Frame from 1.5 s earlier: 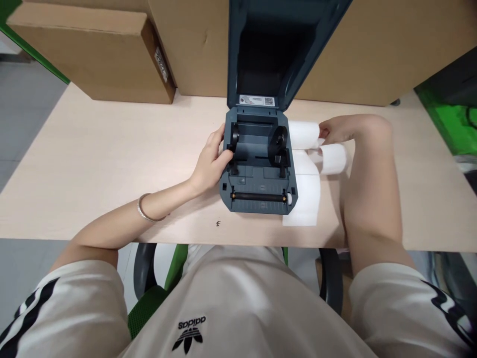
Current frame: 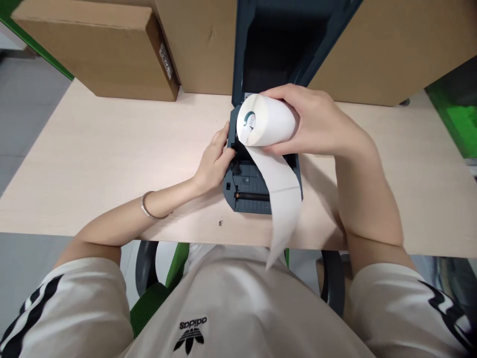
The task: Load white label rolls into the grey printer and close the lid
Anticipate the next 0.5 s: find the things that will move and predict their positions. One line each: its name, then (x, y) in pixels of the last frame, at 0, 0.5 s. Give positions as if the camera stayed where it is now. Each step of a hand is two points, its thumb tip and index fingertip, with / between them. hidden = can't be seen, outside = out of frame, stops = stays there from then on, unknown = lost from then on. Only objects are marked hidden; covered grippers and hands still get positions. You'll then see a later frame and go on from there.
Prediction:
large white label roll: (267, 120) (261, 137)
right hand: (269, 146)/(252, 103) (261, 153)/(248, 122)

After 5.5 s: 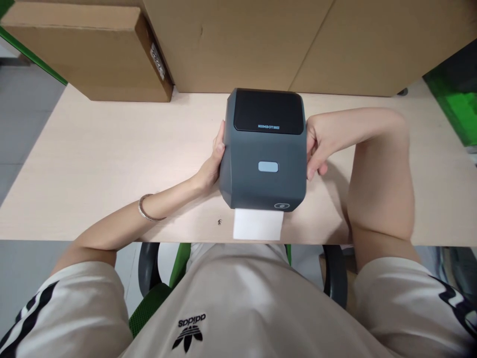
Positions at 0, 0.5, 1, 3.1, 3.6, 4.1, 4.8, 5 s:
large white label roll: hidden hidden (259, 143) hidden (303, 133) (308, 133) stops
small white paper roll with black core: hidden hidden (324, 141) (324, 141) (324, 141) (324, 141) (387, 87) (312, 77)
grey printer's hinged lid: (266, 147) (269, 144) (301, 97) (274, 50) stops
right hand: (291, 176)/(304, 175) (300, 172)/(307, 170) (311, 122)/(334, 116) unknown

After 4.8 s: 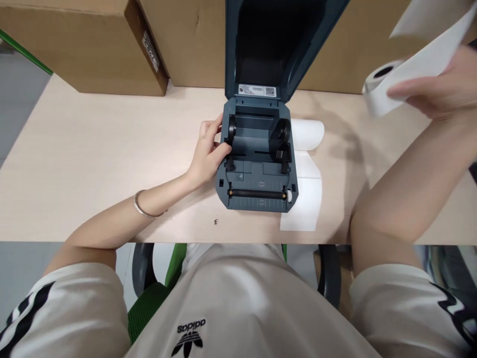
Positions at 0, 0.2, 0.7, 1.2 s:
small white paper roll with black core: (391, 86) (316, 73) (251, 134) hidden
right hand: (364, 96)/(366, 78) (300, 94)/(320, 64) (251, 143)/(246, 144) unknown

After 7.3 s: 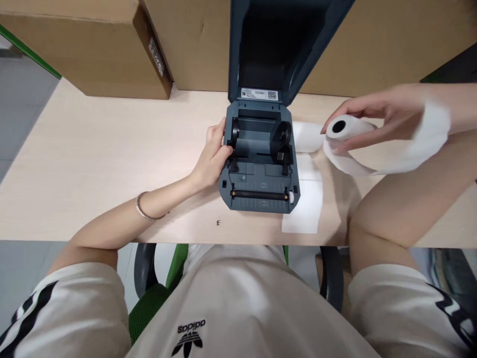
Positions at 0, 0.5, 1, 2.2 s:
large white label roll: (308, 136) (308, 136) (302, 135) (262, 128)
small white paper roll with black core: (349, 129) (327, 143) (324, 150) hidden
right hand: (316, 147)/(324, 134) (319, 145)/(313, 141) (294, 152)/(288, 132) (261, 149)/(247, 109)

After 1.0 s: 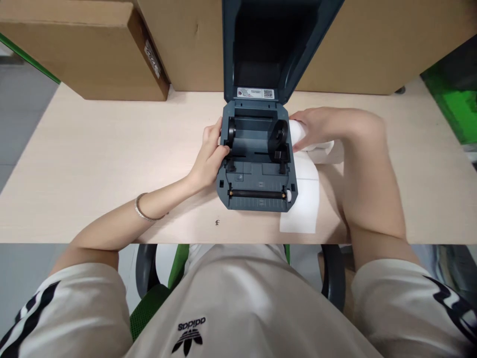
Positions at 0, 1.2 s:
large white label roll: (300, 133) (259, 128)
right hand: (293, 150)/(286, 130) (259, 149)/(244, 109)

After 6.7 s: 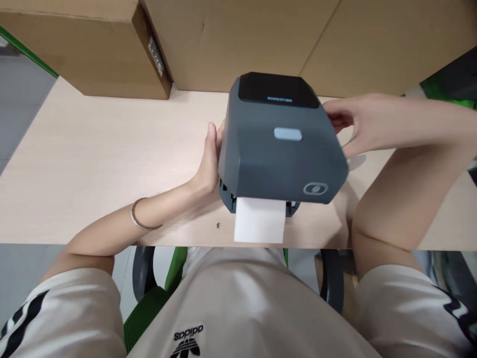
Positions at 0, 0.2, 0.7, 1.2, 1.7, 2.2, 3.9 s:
large white label roll: hidden (261, 140) (261, 140) (259, 139) (267, 124) (331, 132) (310, 134)
small white paper roll with black core: hidden (323, 147) (323, 147) hidden hidden hidden (462, 81)
grey printer's hinged lid: hidden (332, 59) (287, 36) (284, 38) stops

